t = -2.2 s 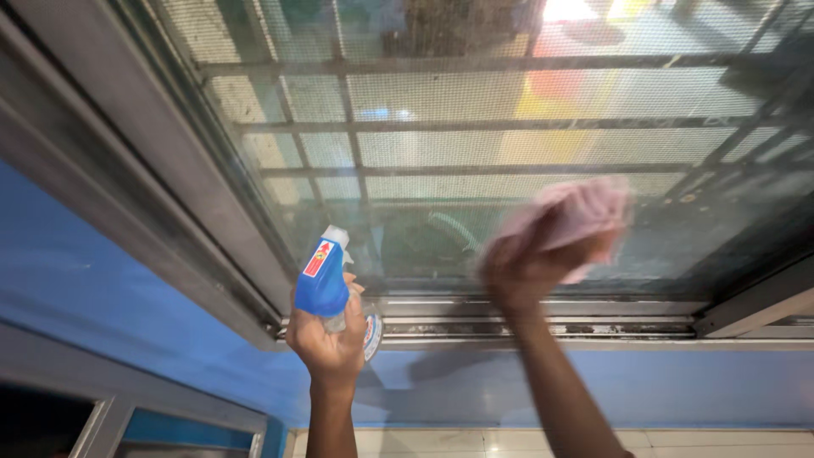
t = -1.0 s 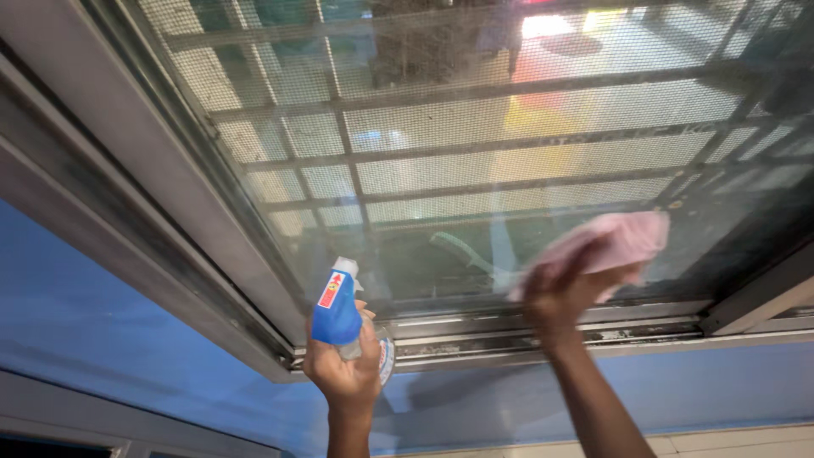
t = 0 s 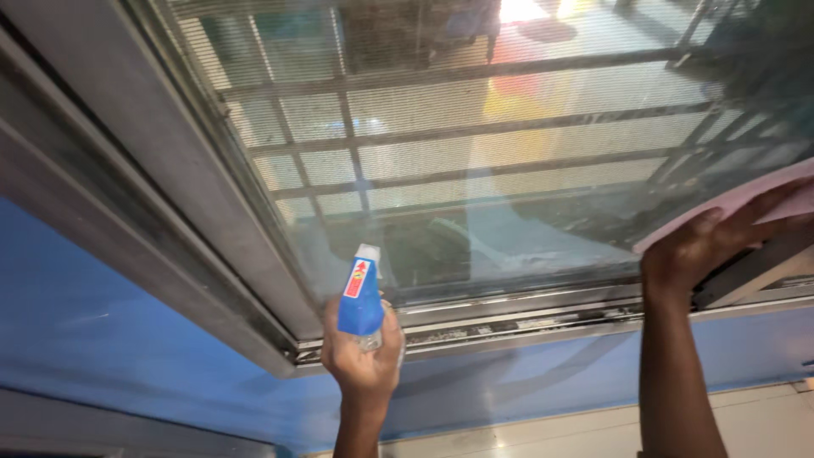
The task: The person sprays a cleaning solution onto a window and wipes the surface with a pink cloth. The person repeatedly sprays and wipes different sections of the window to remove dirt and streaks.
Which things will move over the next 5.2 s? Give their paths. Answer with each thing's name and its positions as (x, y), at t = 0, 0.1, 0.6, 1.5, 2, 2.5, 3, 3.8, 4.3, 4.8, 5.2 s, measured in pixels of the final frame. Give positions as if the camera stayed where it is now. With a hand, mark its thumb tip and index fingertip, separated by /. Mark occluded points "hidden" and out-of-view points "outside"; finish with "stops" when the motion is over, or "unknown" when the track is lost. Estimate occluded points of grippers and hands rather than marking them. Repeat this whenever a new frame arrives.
spray bottle with blue trigger head: (365, 309) (366, 312) (380, 310) (379, 320) (379, 317) (376, 319) (380, 317) (342, 348) (369, 324) (402, 303) (401, 302)
pink cloth: (738, 207) (731, 200) (433, 235) (729, 163) (400, 236) (727, 138) (746, 119) (367, 242) (422, 193) (700, 136) (782, 169)
left hand: (390, 308)/(370, 299) (390, 310)/(375, 301) (401, 312)/(389, 301) (399, 313)/(386, 303) (398, 316)/(381, 299) (397, 317)/(384, 305) (402, 315)/(385, 300) (365, 343)/(347, 331) (391, 320)/(371, 307) (426, 303)/(411, 293) (423, 301)/(407, 291)
right hand: (706, 211)/(789, 202) (689, 208)/(768, 200) (413, 266)/(414, 243) (693, 179)/(774, 145) (375, 265)/(393, 246) (634, 156)/(670, 116) (725, 135)/(778, 99) (340, 267)/(331, 236) (388, 230)/(383, 197) (637, 175)/(696, 120) (765, 173)/outside

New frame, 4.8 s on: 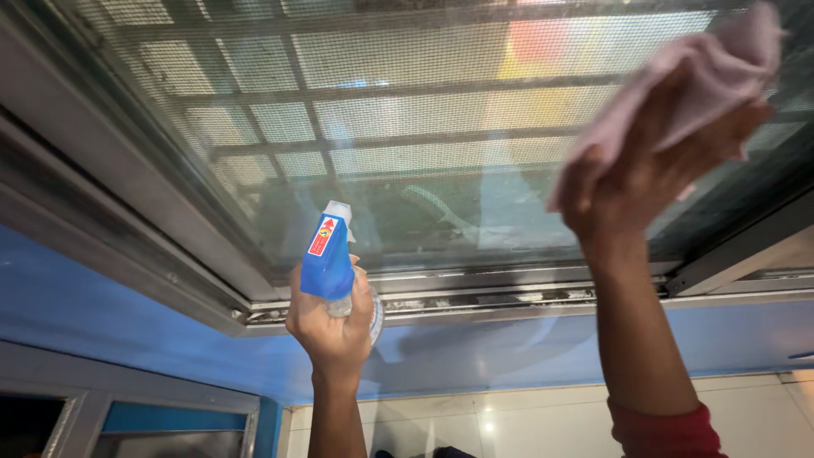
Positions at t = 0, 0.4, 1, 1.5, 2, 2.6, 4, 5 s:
spray bottle with blue trigger head: (333, 271) (334, 270) (279, 304) (275, 301) (307, 287) (308, 286) (327, 293) (218, 332)
pink cloth: (674, 102) (763, 148) (379, 107) (254, 96) (638, 24) (791, 129) (776, 108) (265, 161)
left hand: (360, 273)/(345, 262) (359, 271)/(343, 259) (305, 299)/(290, 289) (301, 296)/(285, 286) (333, 287)/(316, 275) (334, 284)/(322, 276) (350, 292)/(332, 280) (247, 330)/(235, 317)
right hand: (602, 145)/(671, 83) (745, 153)/outside (326, 153)/(329, 84) (230, 152)/(197, 80) (587, 8)/outside (722, 155)/outside (760, 112)/outside (219, 194)/(197, 140)

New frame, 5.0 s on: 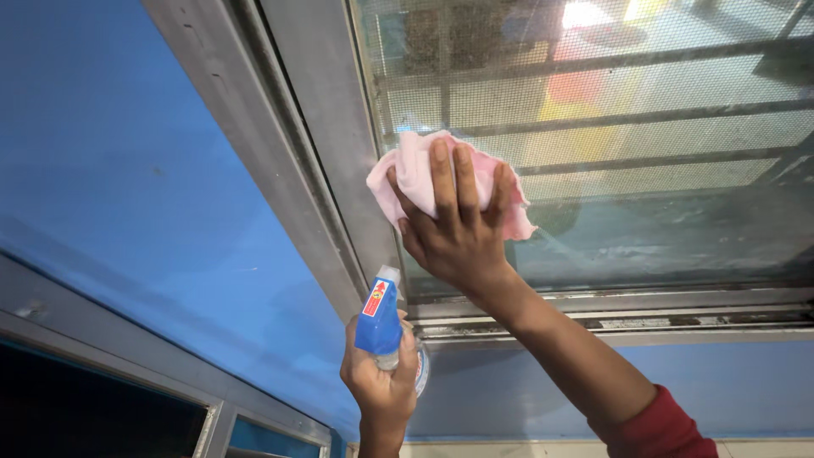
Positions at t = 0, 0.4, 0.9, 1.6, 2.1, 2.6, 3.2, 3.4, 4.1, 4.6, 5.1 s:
spray bottle with blue trigger head: (384, 329) (410, 330) (454, 325) (467, 331) (460, 337) (420, 339) (418, 336) (429, 338) (563, 278) (696, 305) (637, 266)
pink cloth: (445, 184) (496, 91) (729, 67) (758, 157) outside (619, 33) (458, 67) (543, 36) outside (806, 199) (801, 214)
left hand: (408, 329)/(397, 317) (432, 332)/(418, 316) (478, 328)/(464, 313) (493, 336)/(472, 316) (483, 338)/(463, 319) (443, 336)/(427, 324) (440, 336)/(423, 324) (452, 340)/(436, 322) (595, 289)/(551, 220) (767, 302)/(734, 269) (701, 244)/(665, 230)
right hand: (402, 211)/(399, 167) (445, 136)/(441, 65) (649, 95)/outside (694, 179)/(783, 120) (805, 30)/outside (531, 47)/outside (412, 126)/(398, 41) (477, 76)/outside outside (724, 224)/(813, 175) (735, 226)/outside

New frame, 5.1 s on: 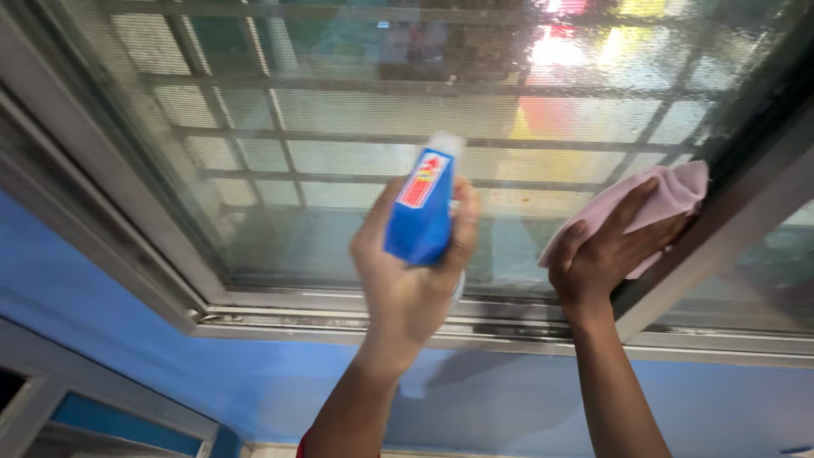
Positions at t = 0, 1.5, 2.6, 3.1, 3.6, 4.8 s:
spray bottle with blue trigger head: (426, 223) (274, 272) (286, 282) (192, 287) (273, 287) (333, 291)
pink cloth: (630, 210) (554, 48) hidden (228, 24) (534, 48) (611, 99)
left hand: (474, 205)/(456, 192) (308, 246)/(296, 237) (322, 256)/(304, 241) (232, 258)/(207, 241) (308, 264)/(291, 245) (363, 266)/(351, 255)
right hand: (581, 217)/(650, 183) (472, 43)/outside unknown

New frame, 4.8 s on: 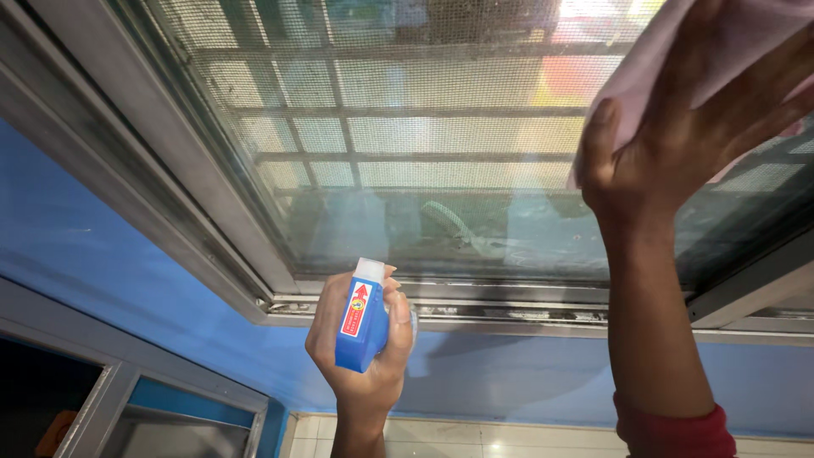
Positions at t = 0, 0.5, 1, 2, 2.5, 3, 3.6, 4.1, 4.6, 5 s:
spray bottle with blue trigger head: (365, 324) (365, 325) (384, 322) (380, 317) (310, 336) (295, 338) (370, 317) (376, 318) (367, 322) (344, 333)
pink cloth: (700, 76) (448, 129) (769, 115) (784, 91) (468, 27) (344, 11) outside outside (641, 50) (435, 99)
left hand: (398, 293)/(383, 280) (397, 295)/(381, 282) (416, 295)/(401, 280) (411, 293)/(396, 279) (337, 308)/(326, 297) (325, 309)/(310, 299) (398, 295)/(385, 282) (402, 298)/(390, 284) (389, 300)/(380, 287) (367, 309)/(352, 295)
right hand: (609, 100)/(701, 24) (402, 166)/(390, 116) (746, 123)/outside outside (386, 64)/outside (298, 70)/outside outside (713, 128)/outside (548, 90)/outside (373, 138)/(380, 64)

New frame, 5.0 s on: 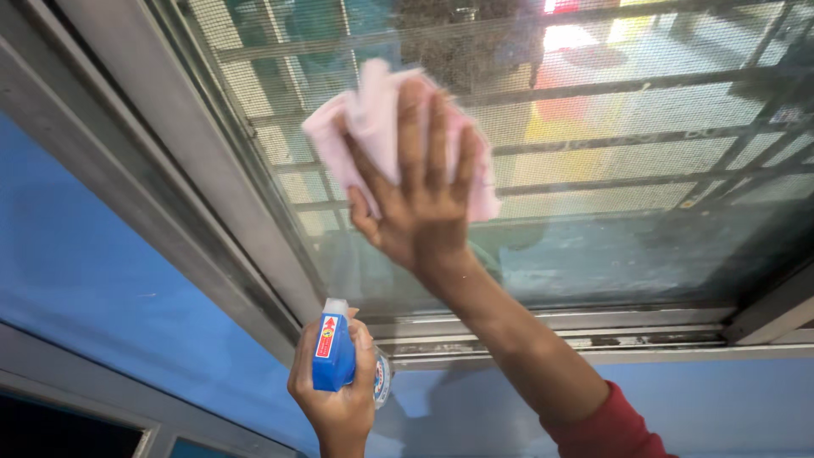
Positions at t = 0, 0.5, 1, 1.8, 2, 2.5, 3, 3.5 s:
spray bottle with blue trigger head: (341, 354) (338, 351) (362, 340) (322, 357) (294, 371) (282, 368) (333, 356) (368, 341)
pink cloth: (401, 142) (436, 120) (780, 79) (432, 51) (341, 44) (247, 86) (379, 155) (463, 138)
left hand: (360, 330)/(346, 319) (359, 329)/(346, 318) (381, 318)/(370, 309) (343, 334)/(332, 326) (317, 345)/(303, 334) (307, 346)/(290, 334) (356, 334)/(341, 319) (392, 321)/(378, 310)
right hand: (351, 180)/(350, 121) (392, 163)/(399, 96) (731, 91)/outside unknown

